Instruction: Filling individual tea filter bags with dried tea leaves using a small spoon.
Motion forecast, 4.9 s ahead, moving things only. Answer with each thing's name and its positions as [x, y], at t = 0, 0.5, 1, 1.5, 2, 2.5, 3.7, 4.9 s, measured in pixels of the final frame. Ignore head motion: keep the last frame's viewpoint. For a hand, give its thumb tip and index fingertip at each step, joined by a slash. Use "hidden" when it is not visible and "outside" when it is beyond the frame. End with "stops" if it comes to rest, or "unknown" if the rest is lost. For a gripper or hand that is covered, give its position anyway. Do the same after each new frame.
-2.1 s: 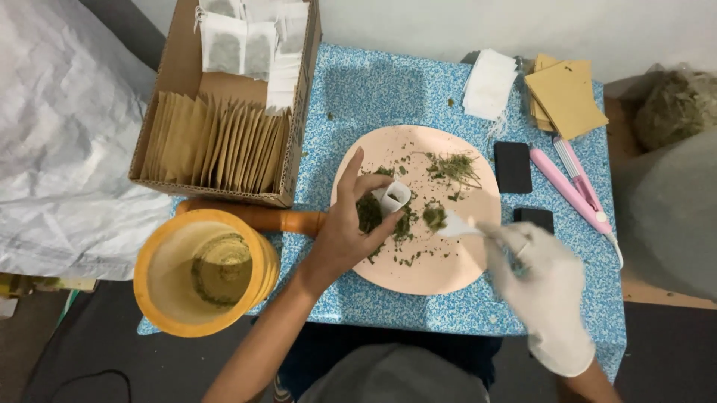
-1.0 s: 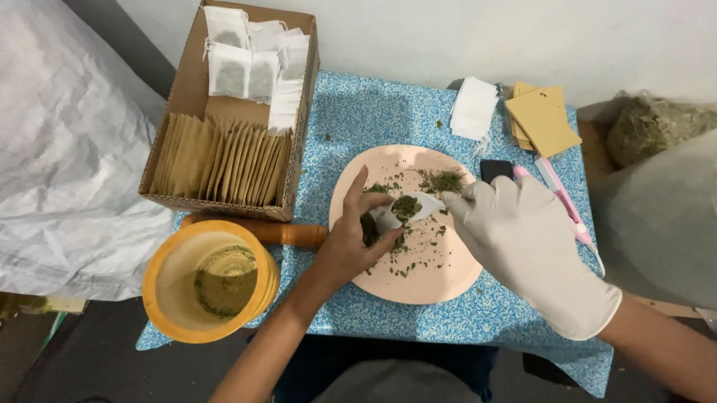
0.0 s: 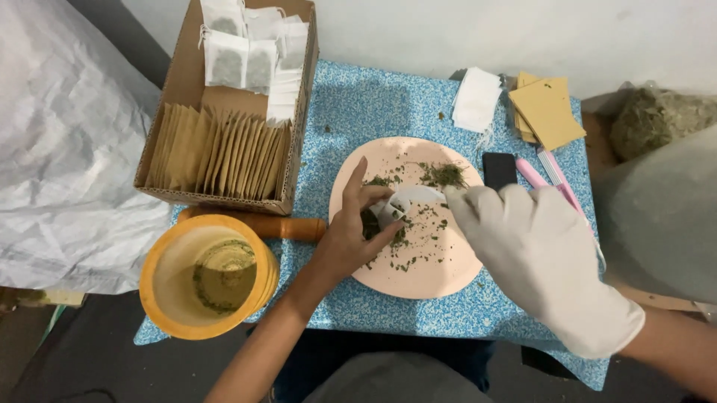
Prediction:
white plastic spoon: [441, 197] [420, 213] [468, 208] [439, 223] [456, 225] [450, 223] [426, 202] [445, 244]
white filter bag with tea leaves: [390, 212] [386, 212] [387, 204] [393, 212] [385, 219] [388, 219] [389, 218] [399, 200]
left hand: [400, 227]/[363, 161] [400, 227]/[366, 161] [386, 218]/[369, 157] [398, 222]/[374, 158] [416, 241]/[376, 163] [416, 240]/[382, 173] [408, 234]/[371, 163] [394, 201]/[387, 149]
right hand: [505, 181]/[487, 217] [490, 223]/[465, 229] [478, 213]/[478, 213] [448, 224]/[439, 220] [469, 230]/[460, 225] [464, 225]/[456, 229] [472, 204]/[478, 224] [460, 242]/[467, 213]

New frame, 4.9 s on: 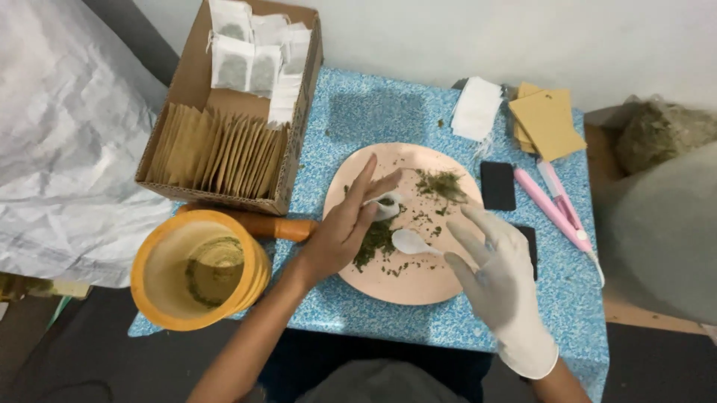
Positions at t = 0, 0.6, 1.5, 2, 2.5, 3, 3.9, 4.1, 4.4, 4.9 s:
white filter bag with tea leaves: [384, 206] [449, 182] [434, 206] [440, 203] [438, 200] [437, 202] [446, 205] stops
left hand: [379, 206]/[375, 155] [454, 162]/[426, 100] [435, 192]/[426, 200] [436, 184]/[430, 198] [434, 205]/[441, 197] [427, 190]/[437, 205] [448, 223]/[457, 214] [451, 226]/[457, 217] [453, 222]/[465, 213] [445, 214]/[454, 196]
right hand: [447, 251]/[453, 222] [461, 180]/[454, 189] [437, 205]/[449, 207] [444, 200]/[451, 205] [453, 195]/[458, 202] [449, 198]/[449, 195] [465, 187]/[464, 203] [464, 185]/[465, 203] [469, 185]/[469, 203] [469, 192]/[470, 212]

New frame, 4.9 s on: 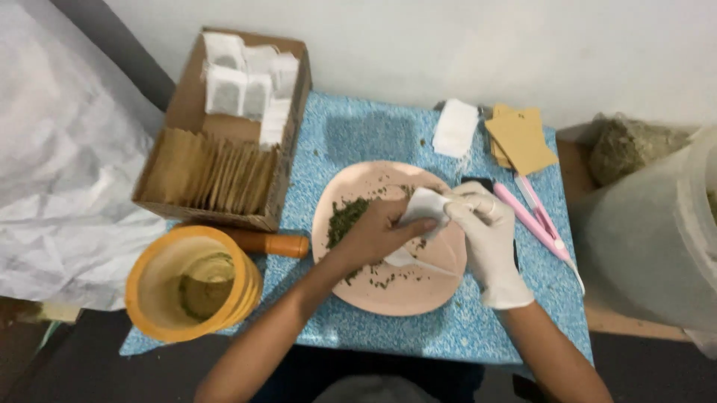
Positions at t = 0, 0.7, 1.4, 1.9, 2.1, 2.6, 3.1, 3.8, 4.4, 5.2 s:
white filter bag with tea leaves: [425, 213] [258, 113] [247, 83] [251, 89] stops
empty white filter bag: [455, 128] [455, 128] [455, 128] [455, 128] [455, 128] [455, 128] [455, 128] [455, 128] [460, 125] [490, 110]
left hand: [425, 224]/[434, 208] [246, 127]/[253, 103] [241, 88]/[236, 69] [193, 33]/[200, 27] [93, 42]/[141, 54] [435, 89]/[456, 87] [511, 179]/[531, 165] [423, 157]/[445, 140] [436, 138]/[436, 142] [476, 118]/[474, 121]
right hand: [445, 202]/[448, 221] [293, 154]/[279, 114] [251, 74]/[240, 51] [250, 58]/[246, 43] [328, 80]/[316, 52] [485, 157]/[483, 135] [503, 170]/[499, 151] [470, 185]/[468, 167] [477, 183]/[478, 168] [513, 168]/[525, 146]

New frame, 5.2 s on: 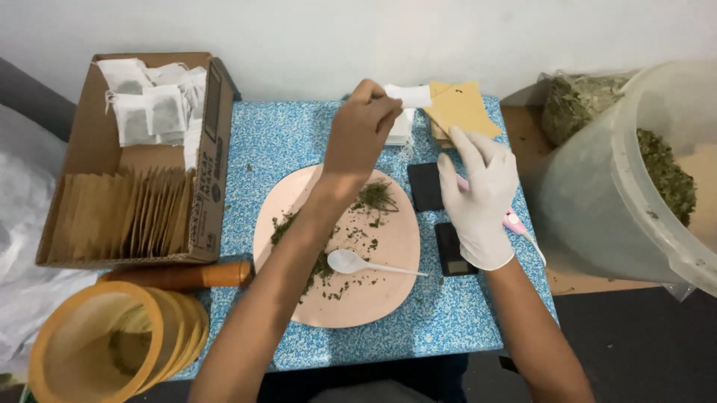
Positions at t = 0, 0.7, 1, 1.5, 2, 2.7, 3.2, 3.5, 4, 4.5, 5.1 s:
white filter bag with tea leaves: [165, 111] [165, 111] [165, 111] [165, 111] [165, 111] [165, 111] [165, 111] [165, 111] [166, 122] [280, 224] [352, 276]
empty white filter bag: [407, 96] [314, 183] [319, 203] [324, 209] [337, 202] [390, 139] [390, 112] [396, 115] stops
left hand: [397, 106]/[397, 109] [319, 213]/[325, 199] [329, 232]/[336, 222] [335, 237]/[329, 229] [329, 239]/[327, 229] [335, 249]/[332, 233] [328, 247]/[334, 238] [310, 241]/[315, 243] [312, 236]/[311, 250] [303, 249]/[264, 197] [363, 273]/[376, 265]
right hand: [443, 153]/[447, 130] [326, 210]/[322, 198] [338, 222]/[334, 217] [340, 227]/[333, 225] [331, 231]/[327, 226] [404, 135]/[405, 140] [371, 135]/[375, 121] [169, 97]/[147, 91] [177, 89]/[173, 95] [294, 219]/[287, 209] [491, 283]/[475, 262]

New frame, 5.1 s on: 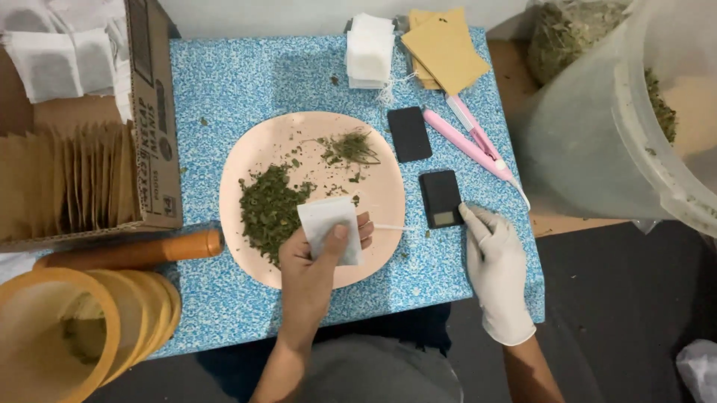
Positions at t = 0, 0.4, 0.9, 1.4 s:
white filter bag with tea leaves: [330, 231] [333, 231] [415, 237] [464, 217]
left hand: [343, 227]/[357, 218] [328, 229]/[355, 217] [426, 242]/[430, 239] [458, 220]/[456, 219]
right hand: [475, 227]/[459, 207] [478, 227]/[465, 205] [416, 260]/[422, 240] [474, 227]/[473, 227]

